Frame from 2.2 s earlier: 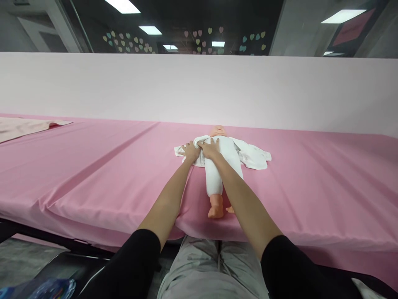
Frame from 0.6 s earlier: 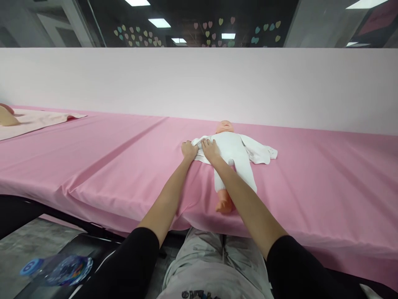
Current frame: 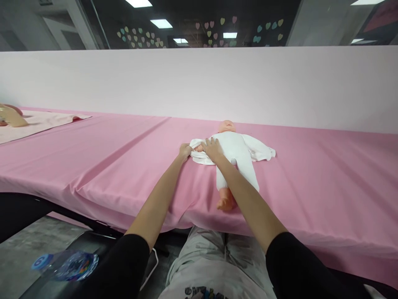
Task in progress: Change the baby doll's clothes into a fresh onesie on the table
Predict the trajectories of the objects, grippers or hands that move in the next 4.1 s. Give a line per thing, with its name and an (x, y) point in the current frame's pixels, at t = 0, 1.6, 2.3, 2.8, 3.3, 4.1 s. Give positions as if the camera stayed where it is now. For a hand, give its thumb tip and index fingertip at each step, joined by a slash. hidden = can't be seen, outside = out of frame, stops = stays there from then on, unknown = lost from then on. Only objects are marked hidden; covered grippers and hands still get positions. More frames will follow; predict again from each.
baby doll with white body: (232, 151) (233, 150) (230, 151) (218, 150) (216, 149) (219, 151)
white baby shirt with green print: (255, 149) (263, 149) (263, 149) (246, 153) stops
left hand: (192, 150)/(195, 149) (224, 144)/(225, 147) (226, 147)/(223, 146) (213, 147)/(210, 146) stops
right hand: (207, 148)/(203, 143) (241, 137)/(242, 139) (244, 144)/(247, 140) (246, 152)/(253, 145) (249, 152)/(254, 148) (254, 151)/(257, 148)

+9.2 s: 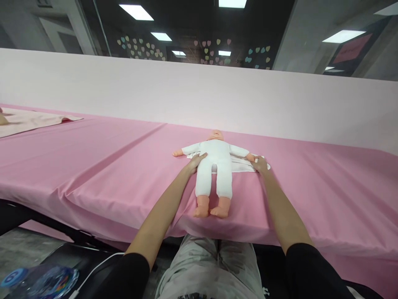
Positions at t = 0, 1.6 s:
baby doll with white body: (215, 159) (202, 144)
left hand: (208, 154)/(208, 154) (194, 138)/(197, 139)
right hand: (251, 162)/(254, 158) (208, 141)/(208, 142)

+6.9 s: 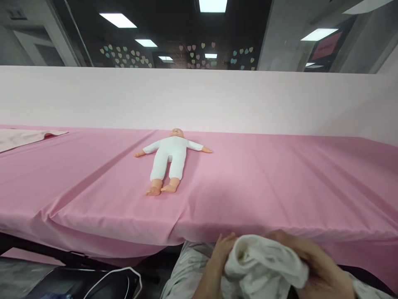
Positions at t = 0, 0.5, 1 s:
white baby shirt with green print: (262, 267) (252, 259) (243, 251)

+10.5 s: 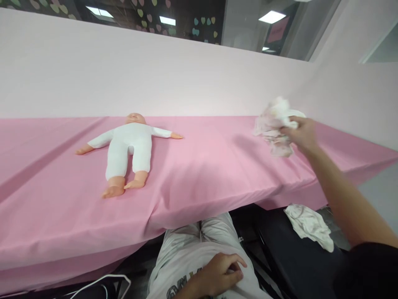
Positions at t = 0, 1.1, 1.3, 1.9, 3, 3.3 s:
baby top with orange print: (276, 121) (240, 92) (194, 81) (200, 134) (193, 135) (178, 132)
left hand: (243, 276)/(249, 269) (232, 247)/(240, 243) (179, 131)/(175, 118) (186, 115)/(180, 102) (168, 100)/(172, 93) (158, 93)/(160, 88)
right hand: (280, 129)/(277, 123) (243, 86)/(246, 72) (211, 68)/(212, 58) (198, 111)/(193, 104) (202, 100)/(199, 95) (211, 107)/(208, 104)

